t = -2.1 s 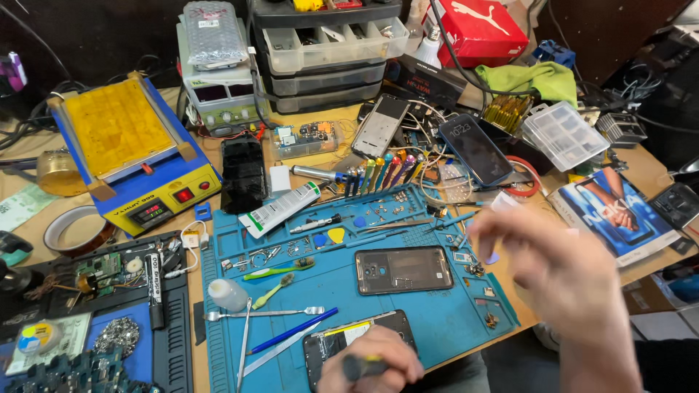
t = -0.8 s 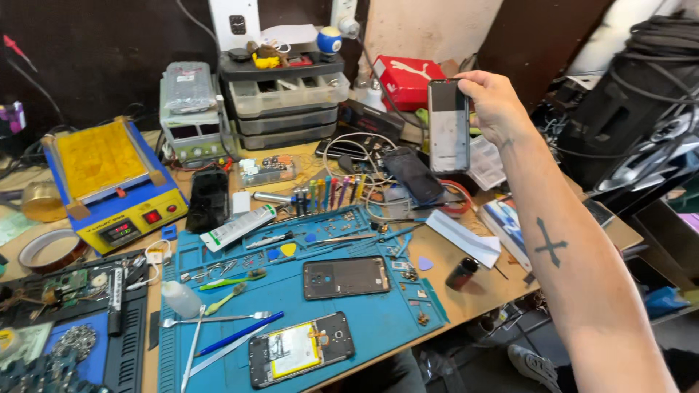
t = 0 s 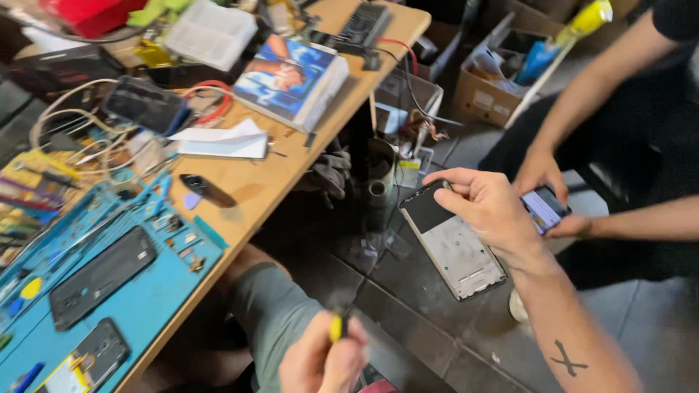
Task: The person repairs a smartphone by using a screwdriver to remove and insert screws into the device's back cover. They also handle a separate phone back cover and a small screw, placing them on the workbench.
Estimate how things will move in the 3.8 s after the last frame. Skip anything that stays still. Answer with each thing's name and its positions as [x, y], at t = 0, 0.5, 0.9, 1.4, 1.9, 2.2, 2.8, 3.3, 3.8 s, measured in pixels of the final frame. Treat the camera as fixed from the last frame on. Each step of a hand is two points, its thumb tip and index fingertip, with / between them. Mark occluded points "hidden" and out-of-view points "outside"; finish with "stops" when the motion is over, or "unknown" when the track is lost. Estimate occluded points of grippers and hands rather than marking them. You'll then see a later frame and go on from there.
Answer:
black and yellow screwdriver: [339, 325] [411, 287] [465, 257] [461, 261] [457, 255] [454, 253] [458, 256] [469, 260] [460, 256]
silver and black phone frame: [451, 240] [489, 260] [466, 247] [453, 248] [451, 247] stops
left hand: [364, 328]/[372, 338] [443, 288]/[441, 285] [474, 265]/[478, 251] [467, 271]/[470, 258] [463, 270]/[467, 251] [458, 270]/[461, 250] [463, 272]/[466, 253] [474, 275]/[478, 259] [466, 272]/[468, 255]
right hand: [435, 200]/[421, 194] [485, 239]/[479, 219] [476, 234]/[470, 218] [471, 240]/[467, 226] [469, 244]/[465, 233] [468, 245]/[464, 235] stops

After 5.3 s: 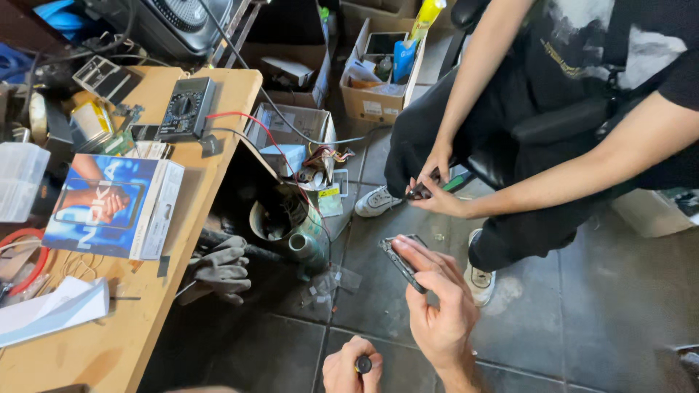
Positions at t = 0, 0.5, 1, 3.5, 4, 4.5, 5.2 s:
black and yellow screwdriver: [363, 365] outside outside hidden outside outside outside
silver and black phone frame: [403, 264] [377, 302] outside outside stops
left hand: [374, 353]/[375, 367] [360, 346]/[361, 349] outside unknown
right hand: [416, 277]/[418, 286] [395, 288]/[401, 258] outside/[195, 391] outside outside outside unknown

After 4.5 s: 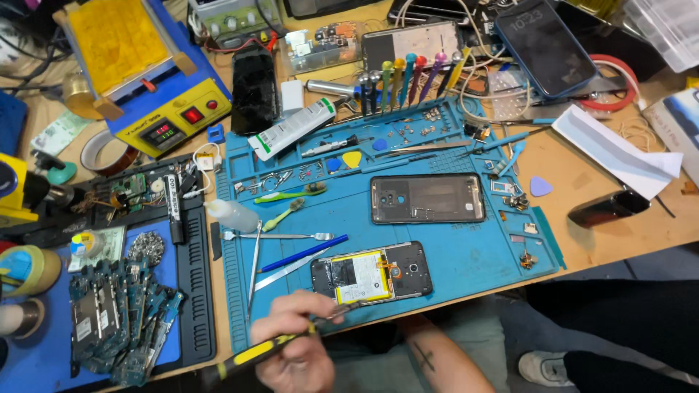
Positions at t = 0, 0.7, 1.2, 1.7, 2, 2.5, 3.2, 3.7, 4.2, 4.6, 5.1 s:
black and yellow screwdriver: [278, 344] [303, 336] [304, 268] [264, 276] [294, 270] [295, 268] [292, 273] [294, 274] [291, 275] [291, 279] [294, 280]
left hand: [296, 349]/[305, 331] [326, 335]/[330, 322] [323, 256]/[322, 247] [284, 272]/[289, 263] [309, 265]/[325, 262] [308, 265]/[323, 264] [308, 272]/[318, 268] [309, 271]/[322, 267] [305, 275]/[319, 271] [305, 279]/[317, 273] [308, 281]/[320, 277]

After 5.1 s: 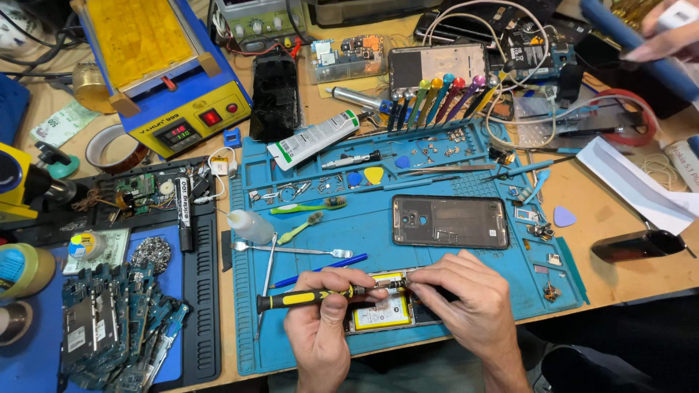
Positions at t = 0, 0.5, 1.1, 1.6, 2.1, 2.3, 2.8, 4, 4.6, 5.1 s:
black and yellow screwdriver: [319, 296] [319, 293] [315, 298] [312, 292] [310, 293] [312, 298] [390, 319] [459, 339] [464, 322] [484, 325]
left hand: [335, 299]/[346, 293] [333, 296]/[343, 292] [333, 301]/[343, 295] [330, 296]/[338, 290] [328, 298]/[336, 291] [329, 306]/[335, 297] [421, 335]/[422, 326] [487, 348]/[479, 348] [482, 333]/[474, 316] [477, 331]/[488, 326]
right hand: [409, 289]/[412, 286] [407, 292]/[412, 290] [411, 295]/[417, 277] [414, 292]/[419, 288] [419, 291]/[427, 275] [682, 375]/[599, 337] [474, 309]/[486, 320] [502, 347]/[461, 320] [478, 341]/[472, 300] [504, 343]/[476, 298]

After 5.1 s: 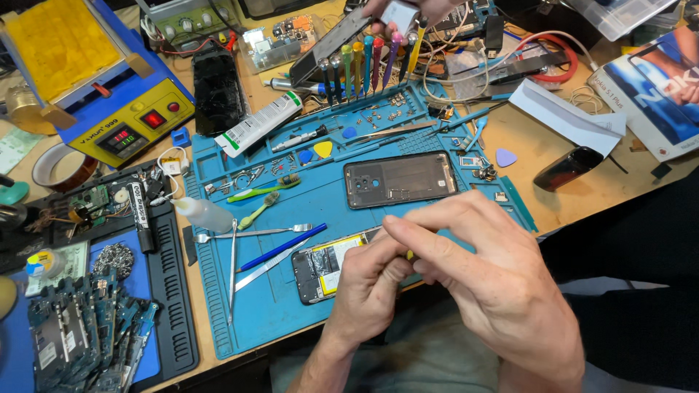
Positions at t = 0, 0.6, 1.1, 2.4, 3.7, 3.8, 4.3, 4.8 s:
black and yellow screwdriver: [411, 255] [408, 256] [287, 249] [284, 264] [355, 267] [377, 260] [402, 245] [402, 247]
left hand: [409, 264]/[426, 262] [414, 271]/[426, 264] [288, 255]/[299, 249] [302, 267]/[306, 264] [390, 267]/[388, 263] [409, 264]/[405, 258] [435, 258]/[427, 234] [423, 255]/[427, 259]
right hand: [421, 262]/[389, 226] [406, 273]/[392, 227] [382, 263]/[372, 252] [369, 274]/[377, 242] [420, 236]/[410, 213] [425, 232]/[412, 212] [403, 248]/[395, 219] [424, 248]/[393, 223]

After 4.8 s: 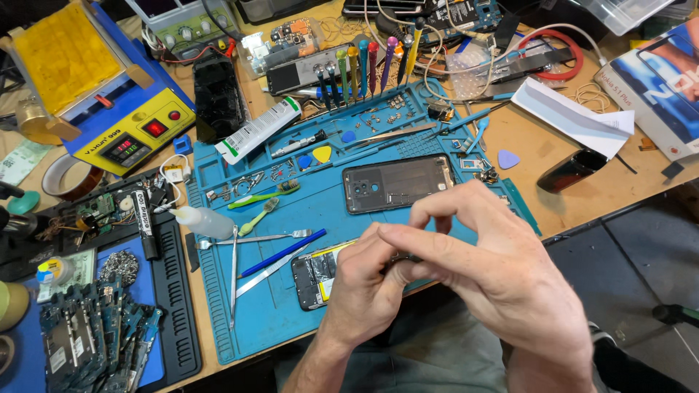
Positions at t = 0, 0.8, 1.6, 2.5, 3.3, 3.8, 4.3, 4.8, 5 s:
black and yellow screwdriver: [400, 258] [425, 258] [265, 284] [222, 303] [208, 315] [267, 248] [265, 249] [291, 270] [302, 272]
left hand: [423, 264]/[427, 268] [431, 270]/[438, 279] [273, 273]/[286, 278] [239, 284]/[242, 289] [208, 305]/[223, 307] [281, 238]/[276, 227] [280, 242]/[277, 239] [298, 262]/[302, 265] [312, 264]/[315, 267]
right hand: [421, 260]/[388, 236] [439, 262]/[421, 250] [400, 216]/[403, 173] [364, 239]/[355, 215] [322, 181]/[294, 174] [407, 212]/[385, 202] [397, 245]/[391, 230] [395, 251]/[391, 232] [392, 251]/[389, 237]

